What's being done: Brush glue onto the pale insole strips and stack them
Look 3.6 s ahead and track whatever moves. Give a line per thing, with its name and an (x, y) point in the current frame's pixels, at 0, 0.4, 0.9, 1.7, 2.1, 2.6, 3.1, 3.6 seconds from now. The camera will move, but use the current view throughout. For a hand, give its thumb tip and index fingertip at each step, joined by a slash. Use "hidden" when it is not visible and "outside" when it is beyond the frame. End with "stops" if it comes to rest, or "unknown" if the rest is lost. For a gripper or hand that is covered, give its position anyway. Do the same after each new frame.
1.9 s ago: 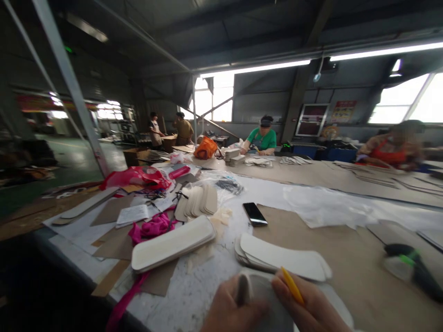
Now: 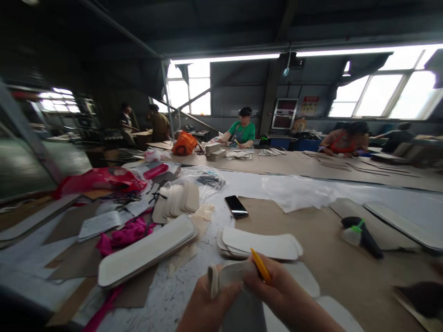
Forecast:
yellow-handled glue brush: (261, 267) (261, 266) (261, 266) (253, 260) (260, 260) (262, 260) (340, 284) (317, 285)
bundle of thin pale lining strips: (213, 281) (212, 285) (211, 289) (220, 282) (226, 276) (235, 264) (229, 249) (234, 248)
pale insole strip: (242, 309) (239, 300) (235, 290) outside (248, 326) (256, 315) (254, 319) outside

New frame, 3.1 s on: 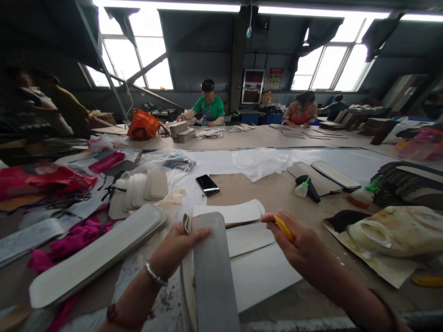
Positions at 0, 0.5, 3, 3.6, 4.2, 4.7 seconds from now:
yellow-handled glue brush: (285, 230) (269, 235) (230, 223) (267, 225) (276, 231) (284, 239)
bundle of thin pale lining strips: (188, 226) (195, 223) hidden (137, 262) (149, 268) (164, 266)
pale insole strip: (214, 279) (215, 297) hidden (214, 259) (215, 258) (219, 260)
right hand: (271, 229)/(260, 226) (248, 242)/(255, 242) (219, 231)/(218, 226) (245, 216)/(254, 222) (258, 214)/(264, 228) (265, 226)/(270, 235)

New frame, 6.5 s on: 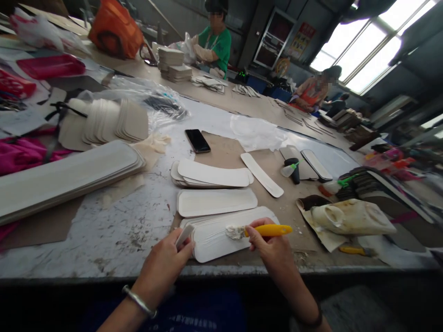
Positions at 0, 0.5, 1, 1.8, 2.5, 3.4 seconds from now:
yellow-handled glue brush: (262, 231) (303, 228) (261, 257) (233, 251) (317, 259) (212, 229)
bundle of thin pale lining strips: (184, 237) (182, 239) (184, 241) (189, 248) (210, 308) (194, 290)
thin translucent lining strip: hidden hidden hidden (211, 240) (287, 282) (271, 264)
right hand: (245, 225)/(249, 230) (288, 220)/(289, 225) (245, 248)/(237, 259) (210, 244)/(215, 252) (297, 242)/(293, 253) (208, 236)/(215, 241)

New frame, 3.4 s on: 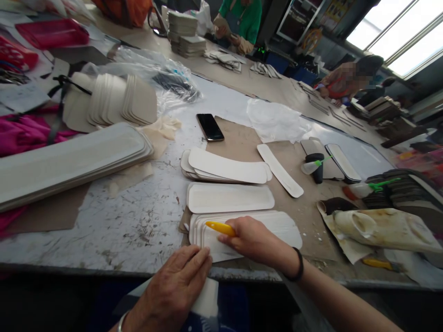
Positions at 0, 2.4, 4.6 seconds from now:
yellow-handled glue brush: (224, 230) (329, 245) (304, 213)
bundle of thin pale lining strips: (204, 300) (199, 273) hidden
pale insole strip: (251, 236) (254, 240) (231, 211)
thin translucent lining strip: (294, 281) (253, 238) (230, 209)
right hand: (220, 238)/(227, 242) (308, 231)/(308, 241) (285, 204)/(291, 220)

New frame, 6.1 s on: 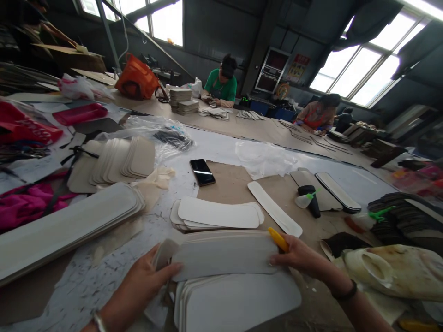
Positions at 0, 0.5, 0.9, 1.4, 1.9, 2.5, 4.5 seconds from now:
yellow-handled glue brush: (280, 241) (279, 252) (279, 254) (280, 256) (278, 230) (282, 233) outside
bundle of thin pale lining strips: (165, 255) (164, 275) (166, 278) (164, 283) (173, 241) (180, 247) (173, 325)
stack of lined insole strips: (225, 249) (221, 250) (222, 250) (221, 251) (226, 251) (230, 259) (221, 257)
left hand: (183, 261)/(178, 257) (170, 280)/(171, 255) (169, 281)/(173, 251) (164, 283)/(171, 257) (185, 256)/(157, 280) (194, 267)/(166, 286) outside
right hand: (270, 260)/(268, 250) (274, 259)/(271, 254) (274, 258)/(270, 253) (276, 258)/(270, 254) (267, 239)/(278, 244) (270, 241)/(284, 250) (308, 312)/(305, 313)

